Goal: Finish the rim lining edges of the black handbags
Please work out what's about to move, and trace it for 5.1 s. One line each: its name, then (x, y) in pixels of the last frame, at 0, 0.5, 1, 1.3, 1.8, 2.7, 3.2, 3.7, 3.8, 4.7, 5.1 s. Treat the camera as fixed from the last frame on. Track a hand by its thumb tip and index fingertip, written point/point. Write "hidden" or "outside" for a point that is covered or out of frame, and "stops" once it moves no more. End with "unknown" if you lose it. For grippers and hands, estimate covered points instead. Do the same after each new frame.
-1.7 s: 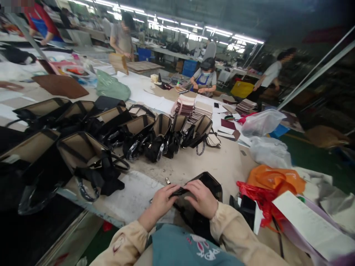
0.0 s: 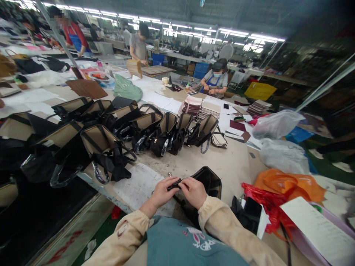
black handbag: (199, 196) (198, 195) (198, 194) (198, 194) (199, 195) (199, 195) (199, 194) (199, 194) (199, 194) (199, 191) (198, 187)
left hand: (178, 189)/(179, 179) (176, 185)/(179, 179) (176, 185)/(180, 180) (178, 184)/(180, 181) (177, 181)/(179, 179) (178, 182)/(180, 181) (177, 181)/(180, 178) (178, 181)/(181, 178) (180, 182)/(183, 178) (181, 177)/(183, 178) (180, 177)/(184, 178)
right hand: (181, 183)/(180, 185) (182, 185)/(178, 184) (182, 183)/(180, 186) (182, 182)/(181, 186) (183, 183)/(184, 184) (185, 179)/(187, 183) (185, 179)/(185, 172) (186, 178)/(185, 176) (186, 178)/(185, 177) (189, 175)/(186, 173) (189, 175)/(185, 175)

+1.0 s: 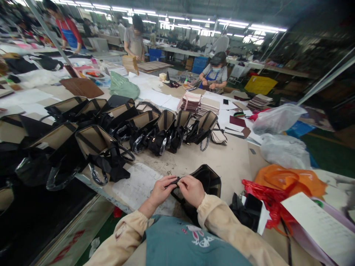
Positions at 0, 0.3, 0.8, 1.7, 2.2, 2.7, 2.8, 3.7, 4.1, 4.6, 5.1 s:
black handbag: (197, 194) (198, 194) (198, 194) (198, 194) (198, 194) (198, 193) (198, 194) (198, 191) (197, 186) (196, 190) (196, 190)
left hand: (175, 185)/(178, 179) (177, 184)/(179, 181) (175, 181)/(178, 179) (176, 182)/(179, 181) (176, 181)/(179, 178) (177, 181)/(180, 178) (178, 182)/(182, 178) (179, 177)/(182, 177) stops
right hand: (180, 183)/(179, 186) (181, 182)/(180, 186) (182, 183)/(183, 184) (184, 179)/(186, 183) (184, 178)/(184, 171) (185, 178)/(184, 176) (185, 178)/(184, 177) (188, 175)/(185, 173) stops

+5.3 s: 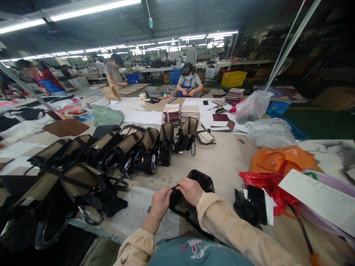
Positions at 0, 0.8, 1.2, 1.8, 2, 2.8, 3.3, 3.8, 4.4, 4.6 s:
black handbag: (191, 199) (191, 200) (191, 198) (192, 189) (190, 197) stops
left hand: (171, 191)/(174, 189) (170, 191)/(173, 189) (171, 192)/(174, 190) (172, 189)/(174, 192) (172, 188)/(174, 192) (173, 187)/(174, 190) (173, 188)/(174, 190) (178, 183)/(180, 183) stops
right hand: (177, 186)/(177, 186) (177, 188)/(176, 183) (178, 186)/(178, 186) (180, 185)/(178, 187) (182, 186)/(181, 183) (182, 181)/(185, 183) (183, 181)/(182, 180) (184, 181)/(184, 177) (187, 178)/(185, 176) (187, 177)/(185, 176)

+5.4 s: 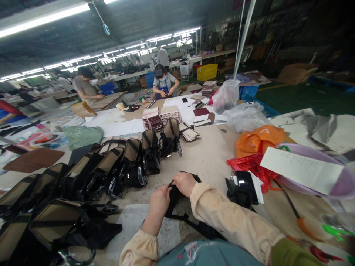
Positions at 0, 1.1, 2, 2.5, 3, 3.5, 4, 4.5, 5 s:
left hand: (169, 189)/(170, 185) (168, 188)/(169, 187) (170, 187)/(171, 190) (172, 183)/(173, 187) (172, 183)/(173, 185) (172, 183)/(174, 185) (173, 184)/(174, 188) (177, 177)/(177, 180) (177, 177)/(178, 181)
right hand: (172, 182)/(174, 183) (174, 183)/(172, 180) (173, 181)/(174, 182) (178, 177)/(179, 176) (179, 179)/(181, 179) (179, 175)/(181, 176) (179, 176)/(180, 177) (184, 174)/(181, 169) (183, 172)/(183, 172)

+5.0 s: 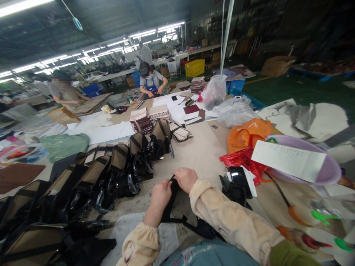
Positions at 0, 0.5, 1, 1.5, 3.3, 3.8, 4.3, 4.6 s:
black handbag: (182, 206) (181, 204) (185, 204) (182, 213) hidden hidden (185, 215) (185, 215)
left hand: (170, 182)/(171, 187) (173, 178)/(172, 183) (173, 174)/(171, 178) (166, 180)/(166, 183) unknown
right hand: (175, 177)/(175, 177) (176, 175)/(174, 174) (194, 196)/(198, 177) (196, 223)/(202, 187) unknown

